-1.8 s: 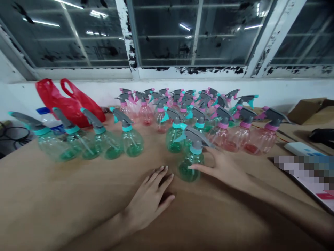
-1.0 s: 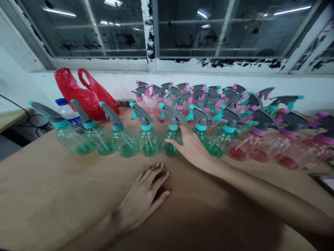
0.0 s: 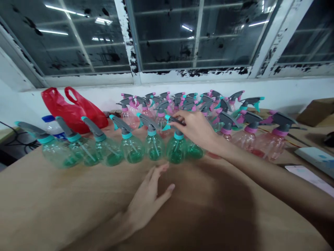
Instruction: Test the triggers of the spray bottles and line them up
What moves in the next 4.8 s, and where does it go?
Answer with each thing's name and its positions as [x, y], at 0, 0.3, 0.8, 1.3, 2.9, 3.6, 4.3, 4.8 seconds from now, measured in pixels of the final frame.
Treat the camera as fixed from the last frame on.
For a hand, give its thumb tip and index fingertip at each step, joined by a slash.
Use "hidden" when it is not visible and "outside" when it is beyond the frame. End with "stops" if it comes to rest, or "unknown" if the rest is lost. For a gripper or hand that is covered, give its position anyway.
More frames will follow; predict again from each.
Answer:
green spray bottle with grey and teal trigger: [177, 145] [195, 166] [224, 174] [233, 177] [231, 170] stops
left hand: [170, 184]/[169, 167] [196, 190]/[180, 155] [235, 195]/[217, 158] [242, 207]/[224, 162] [207, 198]/[204, 166] unknown
right hand: [171, 123]/[172, 118] [189, 141]/[188, 136] [238, 179]/[229, 140] [227, 161]/[232, 159] [225, 155]/[218, 159] [223, 156]/[211, 147] [223, 158]/[213, 143] [223, 157]/[212, 143]

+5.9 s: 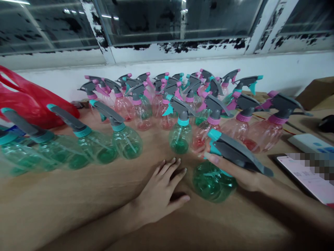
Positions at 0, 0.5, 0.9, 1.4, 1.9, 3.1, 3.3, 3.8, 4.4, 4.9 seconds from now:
right hand: [207, 158]/[203, 159] [206, 161]/[191, 141] [206, 162]/[192, 139] [205, 164]/[192, 142] [206, 166]/[194, 139] unknown

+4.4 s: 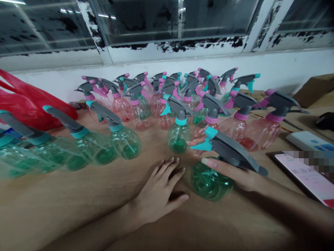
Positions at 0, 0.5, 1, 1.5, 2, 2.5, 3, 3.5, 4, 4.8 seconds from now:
right hand: [202, 162]/[189, 142] [203, 162]/[190, 140] [203, 162]/[190, 145] [206, 160]/[199, 163] [205, 163]/[194, 158] [203, 162]/[190, 141] [201, 166]/[190, 144] [202, 174]/[194, 156] [201, 175]/[193, 155] [201, 165]/[191, 155]

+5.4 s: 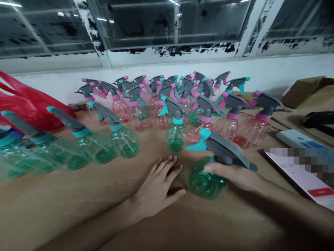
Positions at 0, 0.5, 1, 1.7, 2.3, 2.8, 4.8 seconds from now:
green spray bottle with grey and teal trigger: [210, 172] [210, 173] [170, 161] [152, 137] stops
green spray bottle with grey and teal trigger: [176, 131] [176, 131] [176, 131] [176, 131] [176, 131] [176, 136] [202, 163]
left hand: [184, 192]/[182, 167] [184, 192]/[181, 169] [154, 205]/[155, 182] [148, 207]/[149, 184] [153, 204]/[154, 181] [162, 177]/[165, 160] [182, 196]/[178, 166]
right hand: [199, 164]/[191, 155] [209, 181]/[207, 154] [164, 167]/[170, 147] [142, 137]/[150, 124] [177, 108]/[178, 101] [174, 112]/[176, 105] [190, 144]/[186, 136]

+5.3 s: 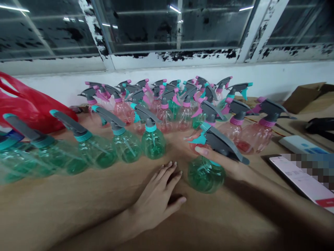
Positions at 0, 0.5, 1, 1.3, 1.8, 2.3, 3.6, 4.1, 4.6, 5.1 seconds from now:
green spray bottle with grey and teal trigger: [208, 168] [209, 173] [209, 173] [209, 173] [210, 177] [210, 176] [210, 177] [210, 177] [210, 177] [213, 179]
right hand: [196, 151]/[192, 143] [197, 157]/[195, 161] [197, 158]/[196, 165] [197, 160]/[192, 160] [197, 164]/[189, 150] [199, 164]/[187, 153] [199, 164]/[188, 160] [199, 165]/[191, 162] [200, 165]/[191, 163] [203, 159]/[201, 165]

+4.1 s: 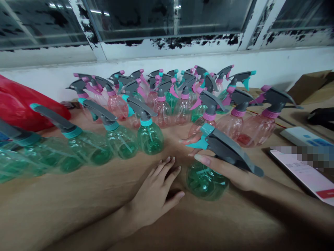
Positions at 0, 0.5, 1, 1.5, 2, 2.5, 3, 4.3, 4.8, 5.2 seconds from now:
right hand: [198, 160]/[189, 158] [198, 161]/[189, 159] [201, 155]/[200, 160] [199, 158]/[188, 158] [199, 158]/[189, 153] [199, 158]/[191, 156] [199, 158]/[192, 156] [201, 156]/[195, 157] stops

